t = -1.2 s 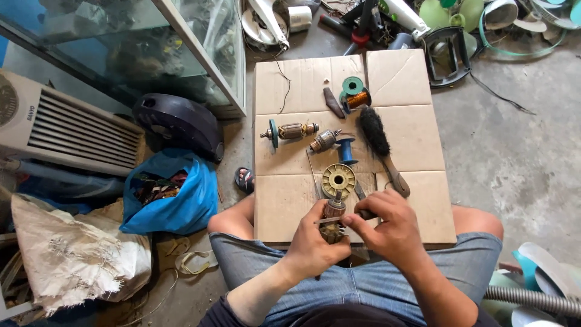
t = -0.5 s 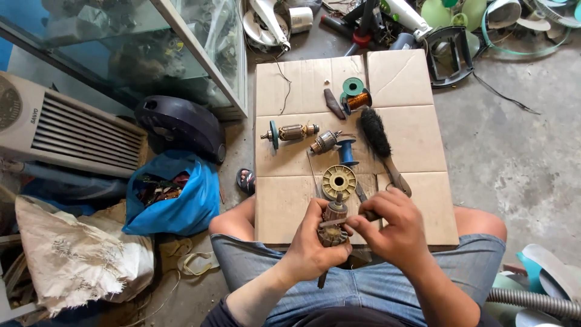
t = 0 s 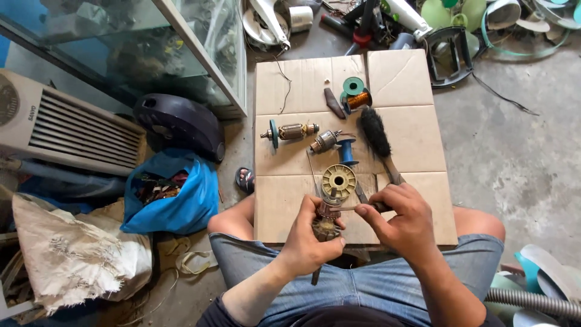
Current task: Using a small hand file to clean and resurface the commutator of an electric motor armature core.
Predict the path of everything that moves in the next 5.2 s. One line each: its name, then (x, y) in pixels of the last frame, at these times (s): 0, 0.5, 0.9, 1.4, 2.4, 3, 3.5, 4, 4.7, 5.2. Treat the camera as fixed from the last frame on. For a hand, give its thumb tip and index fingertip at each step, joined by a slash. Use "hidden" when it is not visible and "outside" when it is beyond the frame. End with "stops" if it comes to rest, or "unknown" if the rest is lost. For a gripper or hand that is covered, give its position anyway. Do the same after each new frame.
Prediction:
small thin hand file: (348, 209) (349, 211) (383, 194) (337, 222) (386, 178) (332, 215) (334, 219) (330, 222) (372, 208) (337, 214)
left hand: (343, 238)/(329, 214) (348, 239)/(335, 214) (345, 242)/(330, 214) (351, 244)/(337, 217) (342, 233)/(326, 207) (357, 245)/(340, 197) (347, 238)/(343, 210) (349, 241)/(344, 216) (347, 233)/(337, 201) (350, 234)/(344, 210)
right hand: (357, 205)/(372, 208) (357, 209)/(370, 212) (392, 190)/(396, 200) (345, 219)/(359, 221) (384, 188)/(383, 199) (340, 214)/(355, 216) (341, 218)/(357, 220) (339, 219)/(357, 222) (379, 204)/(379, 208) (345, 214)/(361, 214)

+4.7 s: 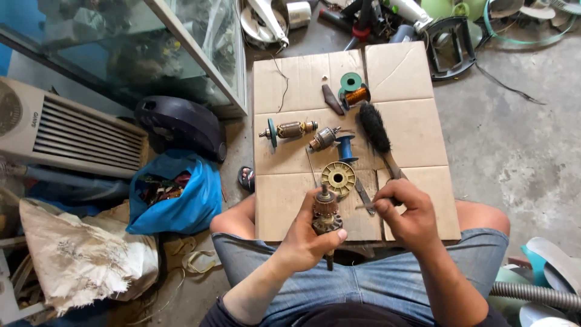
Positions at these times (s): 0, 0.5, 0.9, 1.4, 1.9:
worn motor armature with copper commutator: (326, 217) (328, 220) (332, 223) (335, 222) (312, 179)
small thin hand file: (369, 205) (334, 212) (334, 216) (335, 217) (382, 162)
left hand: (345, 231)/(335, 198) (348, 232)/(342, 208) (348, 240)/(343, 213) (349, 239)/(344, 216) (342, 190)/(319, 166)
right hand: (376, 201)/(377, 205) (342, 211)/(359, 212) (340, 217)/(356, 218) (341, 213)/(358, 216) (392, 172)/(387, 172)

